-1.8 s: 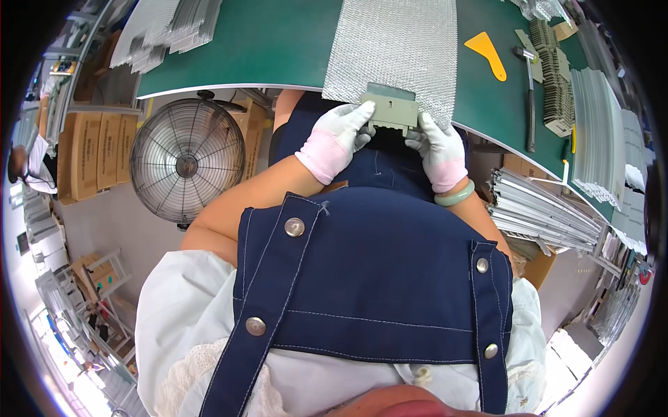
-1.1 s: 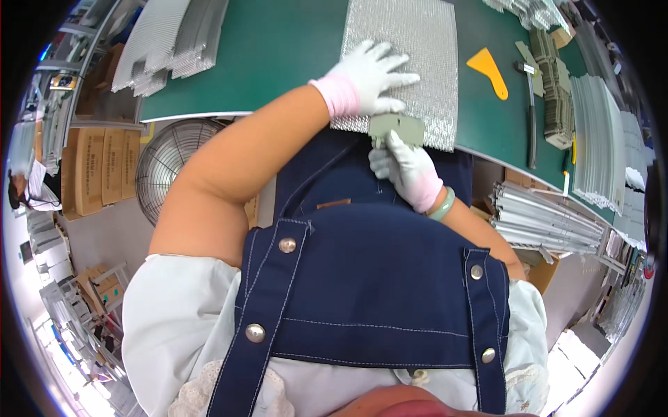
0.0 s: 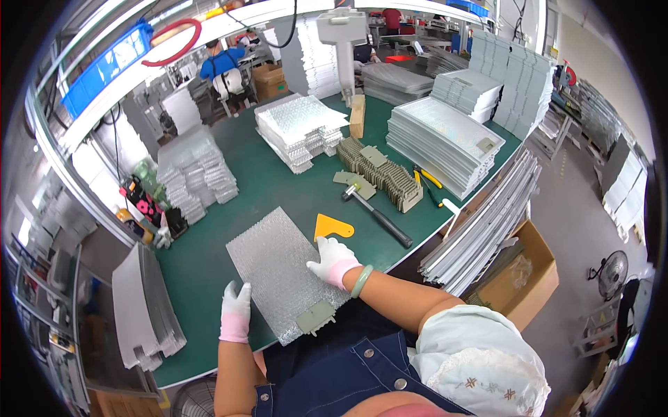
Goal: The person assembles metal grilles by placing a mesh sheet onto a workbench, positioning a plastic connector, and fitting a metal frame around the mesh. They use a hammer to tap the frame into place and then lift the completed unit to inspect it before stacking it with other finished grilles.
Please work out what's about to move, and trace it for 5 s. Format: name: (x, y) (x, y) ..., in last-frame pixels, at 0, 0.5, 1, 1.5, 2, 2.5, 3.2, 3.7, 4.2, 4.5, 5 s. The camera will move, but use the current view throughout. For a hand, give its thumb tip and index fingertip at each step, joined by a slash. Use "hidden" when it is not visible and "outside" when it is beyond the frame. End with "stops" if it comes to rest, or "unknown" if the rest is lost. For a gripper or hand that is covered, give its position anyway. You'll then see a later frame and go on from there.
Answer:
silver metal mesh sheet: (282, 271) (282, 265) (281, 265) (281, 265) (296, 266) (296, 271) (314, 293) stops
gray-green plastic connector: (315, 317) (317, 311) (315, 311) (315, 311) (327, 305) (324, 305) (345, 322) (340, 313) stops
left hand: (245, 285)/(231, 279) (265, 287)/(241, 277) (287, 288)/(271, 264) (289, 299)/(270, 262) (301, 291)/(285, 256) (309, 292)/(286, 256) (329, 308)/(302, 271) (327, 300)/(296, 264) (335, 300)/(296, 266) (338, 296)/(295, 266) (322, 297)/(299, 265)
right hand: (310, 262)/(323, 249) (313, 266)/(320, 255) (312, 268)/(319, 254) (311, 269)/(318, 253) (340, 329)/(342, 337) (323, 309)/(320, 320) (344, 319)/(339, 324) (342, 310)/(335, 314) stops

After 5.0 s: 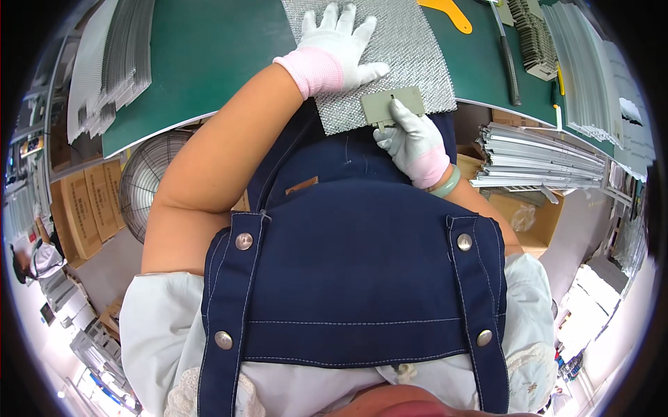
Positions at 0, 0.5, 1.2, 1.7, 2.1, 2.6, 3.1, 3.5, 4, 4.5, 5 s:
silver metal mesh sheet: (376, 50) (375, 53) hidden hidden (368, 33) (342, 7) stops
gray-green plastic connector: (392, 105) (389, 110) (394, 116) (395, 109) (397, 108) (349, 61) (358, 58) stops
bendable metal frame strip: hidden hidden hidden hidden hidden hidden hidden (542, 175) (456, 189) (388, 171) (362, 159)
right hand: (397, 102)/(384, 102) (393, 102)/(382, 102) (396, 110)/(380, 102) (397, 98)/(383, 90) (395, 109)/(380, 108) (473, 121)/(466, 119) (498, 159)/(497, 168) (535, 166)/(525, 160) (578, 192)/(578, 181) (452, 109)/(478, 55) (415, 105)/(437, 79)

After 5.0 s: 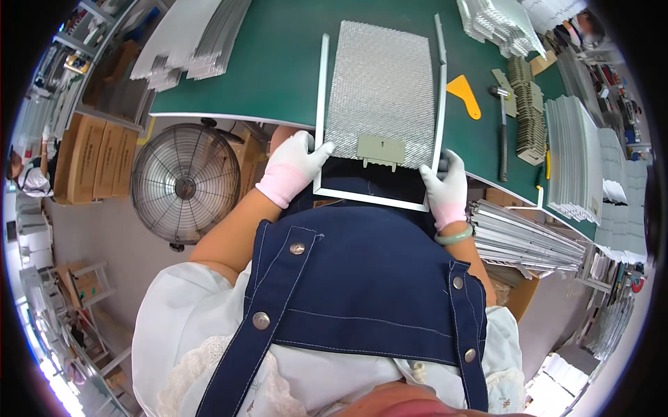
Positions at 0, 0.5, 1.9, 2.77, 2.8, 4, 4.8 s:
silver metal mesh sheet: (382, 90) (382, 90) (380, 105) (382, 107) (382, 107) (378, 112) (383, 118)
gray-green plastic connector: (381, 149) (381, 149) (373, 159) (376, 160) (377, 160) (375, 163) (378, 171)
left hand: (330, 149)/(309, 153) (329, 144)/(328, 154) (327, 140)/(331, 141) (333, 148)/(334, 147) (333, 149)/(335, 147) (331, 146)/(334, 143) (342, 152)/(348, 152)
right hand: (423, 167)/(445, 151) (428, 171)/(424, 170) (421, 169)/(416, 163) (424, 173)/(419, 172) (422, 174)/(418, 173) (424, 162)/(419, 160) (419, 166)/(414, 161)

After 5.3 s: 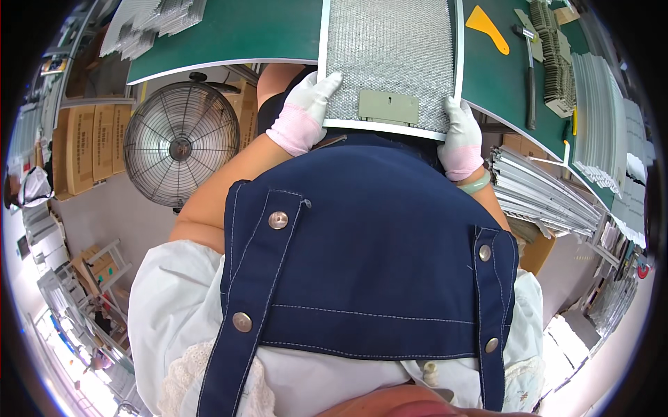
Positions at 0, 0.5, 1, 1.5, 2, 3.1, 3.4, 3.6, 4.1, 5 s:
silver metal mesh sheet: (390, 49) (390, 47) (385, 45) (384, 60) (385, 51) (382, 53) (398, 15) (408, 53) (405, 93) (406, 112)
gray-green plastic connector: (388, 107) (386, 114) (376, 119) (373, 131) (381, 114) (380, 132) (423, 117) (497, 150) (492, 160) (496, 162)
bendable metal frame strip: (385, 129) (380, 134) (374, 142) (370, 152) (379, 137) (373, 150) (421, 139) (512, 163) (508, 170) (505, 180)
left hand: (338, 73)/(341, 72) (345, 85)/(355, 83) (327, 81)/(337, 74) (333, 102)/(341, 95) (340, 86)/(348, 85) (335, 82)/(346, 79) (344, 44)/(359, 45) (379, 159)/(378, 148) (486, 81)/(473, 60) (411, 36)/(392, 24)
right hand: (450, 98)/(439, 92) (440, 105)/(429, 95) (440, 104)/(429, 98) (429, 129)/(417, 121) (425, 112)/(419, 98) (438, 112)/(426, 102) (487, 84)/(479, 67) (529, 100)/(512, 76) (507, 104)/(509, 97) (461, 58)/(479, 70)

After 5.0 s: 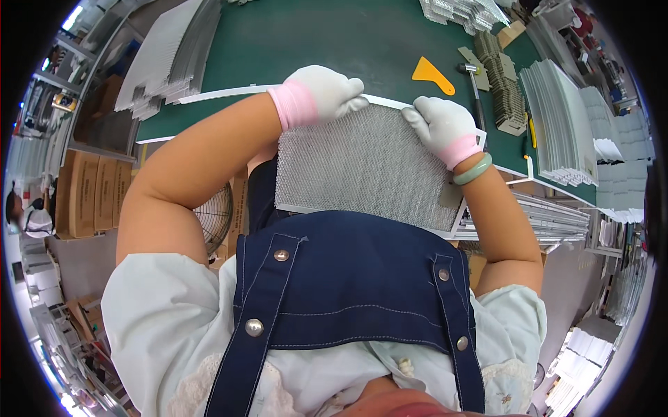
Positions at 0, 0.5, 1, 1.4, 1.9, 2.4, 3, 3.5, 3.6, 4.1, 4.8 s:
silver metal mesh sheet: (365, 167) (360, 168) (356, 172) (379, 103) (392, 28) (369, 185) (388, 60) (390, 44) (386, 32) (367, 19) (361, 19)
gray-green plastic connector: (450, 193) (444, 191) (444, 190) (445, 188) (347, 102) (349, 115) (354, 109) (352, 102) (348, 97) (342, 90) (346, 86)
bendable metal frame strip: (461, 206) (455, 209) (452, 213) (450, 202) (346, 111) (349, 109) (352, 113) (349, 109) (346, 104) (340, 99) (346, 95)
left hand: (361, 101)/(346, 93) (335, 108)/(327, 107) (318, 121)/(311, 108) (331, 142)/(327, 138) (320, 46)/(322, 41) (316, 143)/(323, 130) (317, 106)/(316, 93) outside outside outside outside
right hand: (404, 111)/(423, 116) (393, 114)/(407, 122) (398, 118)/(411, 122) (465, 101)/(467, 108) (403, 93)/(402, 83) (394, 126)/(380, 116) (391, 123)/(392, 107) (393, 121)/(394, 103) (395, 111)/(394, 89) outside outside

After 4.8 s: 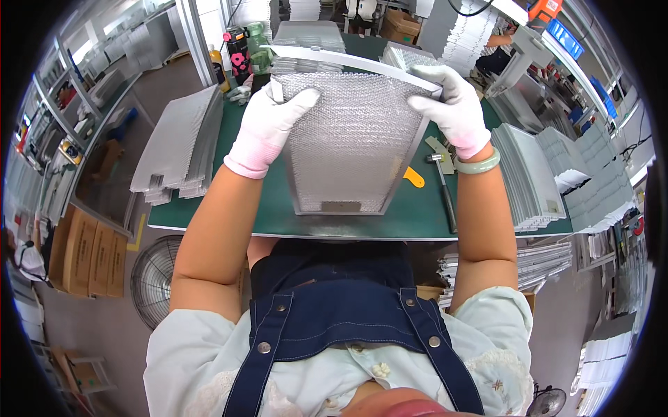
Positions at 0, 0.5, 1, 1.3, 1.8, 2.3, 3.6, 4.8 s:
silver metal mesh sheet: (349, 151) (359, 170) (369, 205) (365, 206) (363, 204) (360, 206) (336, 133) (346, 129)
gray-green plastic connector: (340, 206) (340, 244) (352, 284) (351, 283) (350, 283) (347, 285) hidden hidden
bendable metal frame strip: (340, 214) (340, 252) (405, 272) (400, 277) (399, 273) (396, 275) (338, 113) (353, 116)
hammer with black handle: (446, 192) (446, 192) (446, 192) (446, 192) (446, 192) (446, 192) (446, 192) (476, 129)
left hand: (316, 92)/(317, 81) (323, 105)/(321, 103) (332, 122)/(319, 111) (332, 124)/(312, 106) (327, 132)/(318, 103) (319, 147)/(314, 119) (406, 190)/(391, 165) (407, 181)/(395, 158)
right hand: (410, 100)/(411, 68) (421, 108)/(411, 79) (411, 140)/(402, 123) (412, 140)/(405, 123) (419, 140)/(410, 124) (418, 147)/(408, 129) (383, 202)/(389, 188) (466, 161)/(447, 139)

